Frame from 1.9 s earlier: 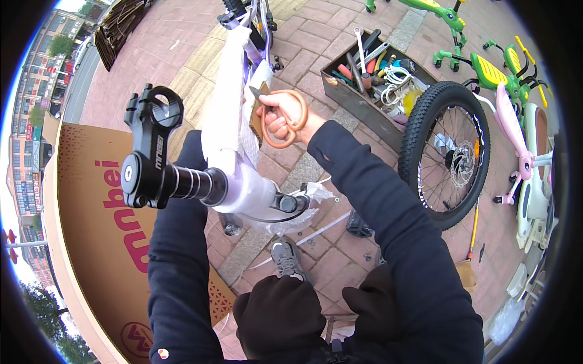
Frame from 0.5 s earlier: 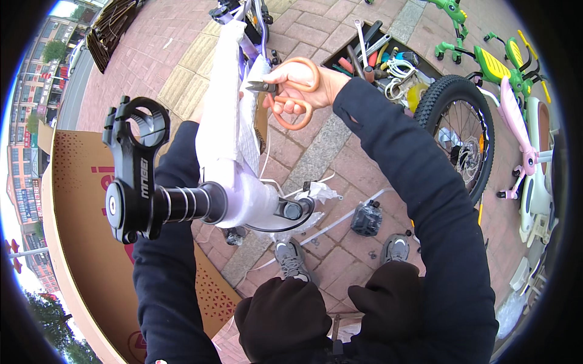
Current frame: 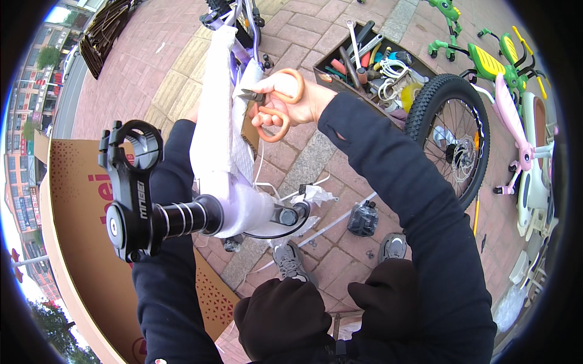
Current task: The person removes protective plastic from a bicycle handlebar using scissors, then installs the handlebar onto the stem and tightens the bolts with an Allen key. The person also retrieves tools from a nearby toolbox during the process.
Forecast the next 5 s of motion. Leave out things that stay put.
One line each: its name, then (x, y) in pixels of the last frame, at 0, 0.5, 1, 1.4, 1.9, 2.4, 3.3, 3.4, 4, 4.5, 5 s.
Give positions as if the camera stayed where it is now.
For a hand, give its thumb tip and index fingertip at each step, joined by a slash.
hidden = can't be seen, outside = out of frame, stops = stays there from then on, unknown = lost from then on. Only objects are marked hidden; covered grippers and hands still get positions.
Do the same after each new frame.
orange-handled scissors: (270, 102) (257, 101) (260, 101) (365, 133) (288, 146) (317, 138) (395, 180) (389, 180) (347, 175) (334, 165) (244, 45)
white foam wrap sheet: (242, 123) (242, 123) (242, 123) (242, 123) (261, 154) (182, 113) hidden hidden hidden hidden hidden
left hand: (219, 115)/(218, 98) (220, 113)/(219, 95) (222, 111)/(221, 94) (220, 113)/(218, 95) (210, 117)/(208, 98) (165, 104)/(159, 89) (90, 318)/(87, 312) (73, 304)/(69, 299) (238, 69)/(201, 57) (235, 85)/(223, 61) (239, 75)/(222, 56)
right hand: (254, 86)/(249, 108) (242, 89)/(240, 102) (247, 82)/(241, 101) (360, 117)/(346, 124) (268, 140)/(271, 135) (299, 140)/(306, 132) (387, 180)/(382, 165) (383, 179)/(377, 164) (338, 178)/(330, 168) (323, 169)/(315, 159) (233, 53)/(231, 29)

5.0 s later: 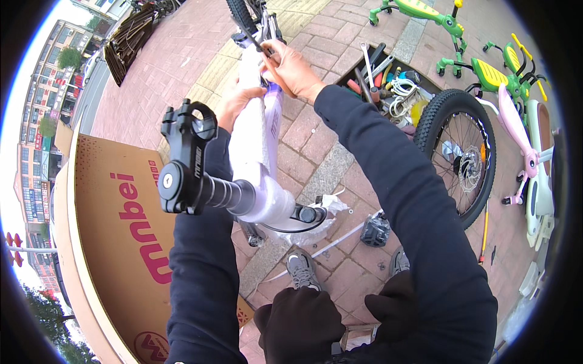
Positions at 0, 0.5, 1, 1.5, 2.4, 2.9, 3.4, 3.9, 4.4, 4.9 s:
orange-handled scissors: (271, 64) (250, 63) (277, 65) (284, 92) (281, 66) (293, 105) (330, 120) (405, 164) (421, 194) (387, 217)
long white foam sleeve: (249, 109) (256, 118) (251, 112) (249, 112) (248, 120) (248, 115) (236, 113) hidden hidden hidden
large mnbei cardboard box: (132, 241) (132, 241) (132, 241) (132, 241) (132, 241) (132, 241) (132, 241) (132, 241) (132, 241) (153, 261)
left hand: (267, 90)/(251, 73) (271, 92)/(266, 73) (270, 89)/(262, 71) (252, 92)/(254, 90) (248, 52)/(248, 36) (248, 91)/(263, 87) (205, 73)/(217, 72) (16, 224)/(11, 218) (91, 289)/(93, 292) (63, 172)/(60, 161)
right hand: (262, 70)/(260, 48) (249, 69)/(245, 55) (267, 75)/(267, 58) (273, 99)/(279, 88) (263, 78)/(269, 60) (276, 112)/(283, 100) (316, 124)/(320, 113) (392, 166)/(393, 151) (408, 196)/(408, 180) (385, 218)/(372, 206)

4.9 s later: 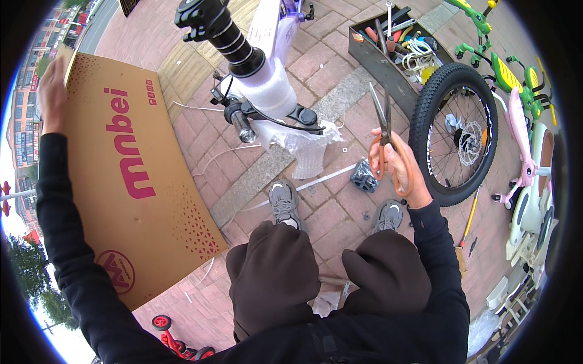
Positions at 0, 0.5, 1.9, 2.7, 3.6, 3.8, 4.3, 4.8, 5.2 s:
orange-handled scissors: (388, 146) (355, 124) (307, 113) (339, 99) (294, 64) (293, 65) (313, 71) (377, 133) (435, 219)
short white foam strip: (271, 91) (271, 84) (259, 96) (206, 72) (198, 76) (194, 73) (185, 63) (39, 269) (55, 251)
left hand: (61, 66)/(60, 59) (286, 101)/(227, 70) (297, 123)/(282, 124) (211, 73)/(205, 69) (206, 79)/(207, 68) (219, 70)/(218, 62) (188, 79)/(177, 79) (46, 257)/(41, 246) (70, 273)/(56, 237)
right hand: (387, 144)/(374, 133) (341, 131)/(345, 111) (297, 115)/(307, 105) (314, 119)/(323, 96) (282, 80)/(285, 59) (282, 78)/(286, 60) (293, 83)/(304, 67) (351, 139)/(355, 117) (414, 214)/(419, 185)

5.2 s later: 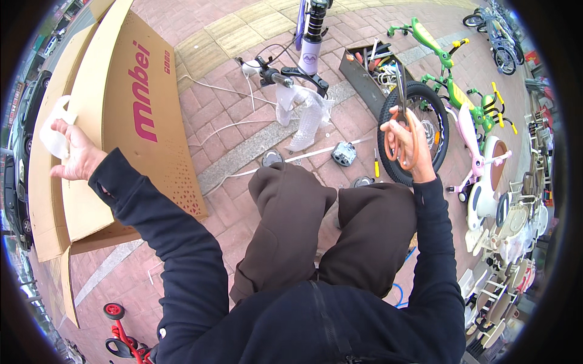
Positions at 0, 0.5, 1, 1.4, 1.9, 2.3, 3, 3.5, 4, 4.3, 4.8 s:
orange-handled scissors: (403, 127) (391, 126) (400, 133) (391, 131) (357, 134) (338, 127) (350, 149) (355, 140) (340, 145) (315, 150) (299, 137)
bubble wrap strip: (303, 114) (303, 114) (303, 114) (303, 114) (303, 114) (303, 114) (299, 106) (284, 132) (283, 143) (285, 148) (281, 136)
large mnbei cardboard box: (128, 123) (128, 123) (117, 133) (128, 122) (134, 119) (170, 97) stops
left hand: (50, 175)/(52, 131) (234, 90)/(234, 80) (40, 196)/(50, 198) (68, 151)/(67, 151) (60, 161)/(57, 163) (92, 119)/(76, 103) (289, 109)/(289, 111) (272, 122)/(261, 129) (266, 126)/(261, 122) (291, 119)/(294, 108) (279, 115)/(279, 114)
right hand: (390, 121)/(390, 111) (387, 125)/(382, 119) (392, 129)/(387, 123) (383, 130)/(379, 123) (351, 136)/(354, 129) (340, 135)/(345, 128) (343, 153)/(344, 142) (346, 143)/(347, 133) (335, 148)/(333, 148) (307, 143)/(306, 151) (303, 122)/(290, 130)

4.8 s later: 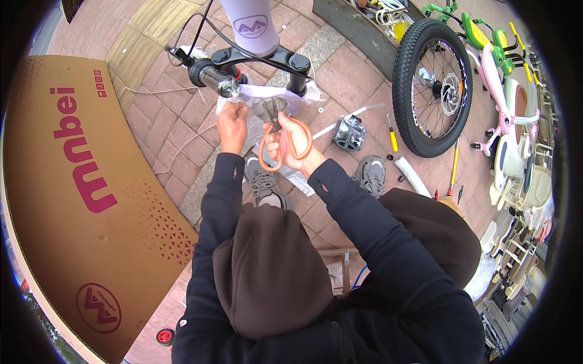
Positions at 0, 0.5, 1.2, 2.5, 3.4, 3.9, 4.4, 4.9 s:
orange-handled scissors: (281, 136) (272, 139) (263, 133) (253, 118) (273, 125) (261, 128) (272, 135) (291, 161)
bubble wrap strip: (258, 132) (248, 127) (246, 121) (239, 105) (248, 124) (248, 114) (248, 122) (185, 141)
left hand: (245, 108)/(245, 104) (239, 103)/(233, 102) (242, 103)/(236, 103) (246, 113)/(240, 115) (243, 109)/(240, 113) (243, 105)/(241, 108) (238, 103)/(237, 107) (164, 157)/(161, 162)
right hand: (281, 112)/(266, 128) (274, 116)/(257, 130) (265, 110)/(250, 123) (250, 97)/(247, 106) (279, 111)/(263, 114) (265, 106)/(251, 118) (276, 113)/(260, 126) (276, 149)/(280, 160)

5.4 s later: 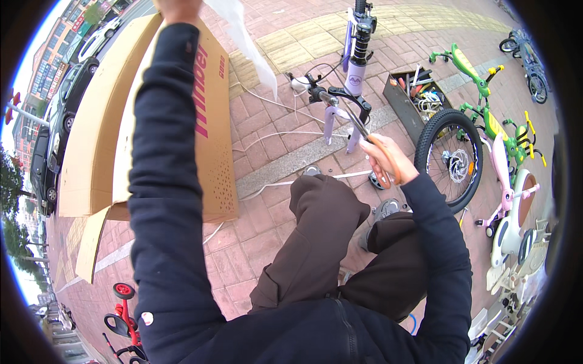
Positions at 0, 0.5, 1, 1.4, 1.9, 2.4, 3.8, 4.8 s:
orange-handled scissors: (375, 150) (382, 162) (433, 134) (389, 169) (370, 157) (370, 161) (436, 204) (376, 205)
small white plastic scrap: (366, 136) (366, 136) (366, 136) (366, 136) (366, 136) (361, 140) (79, 25) hidden
left hand: outside (120, 155)/(115, 157) (278, 48)/(282, 41) (339, 146)/(338, 148) (344, 137)/(347, 135) (346, 143)/(346, 142) (84, 40)/(79, 31) (308, 71)/(296, 86)
right hand: (362, 145)/(367, 153) (372, 159)/(380, 167) (424, 124)/(422, 131) (384, 161)/(382, 170) (363, 150)/(362, 160) (366, 153)/(366, 162) (435, 194)/(431, 193) (370, 207)/(378, 204)

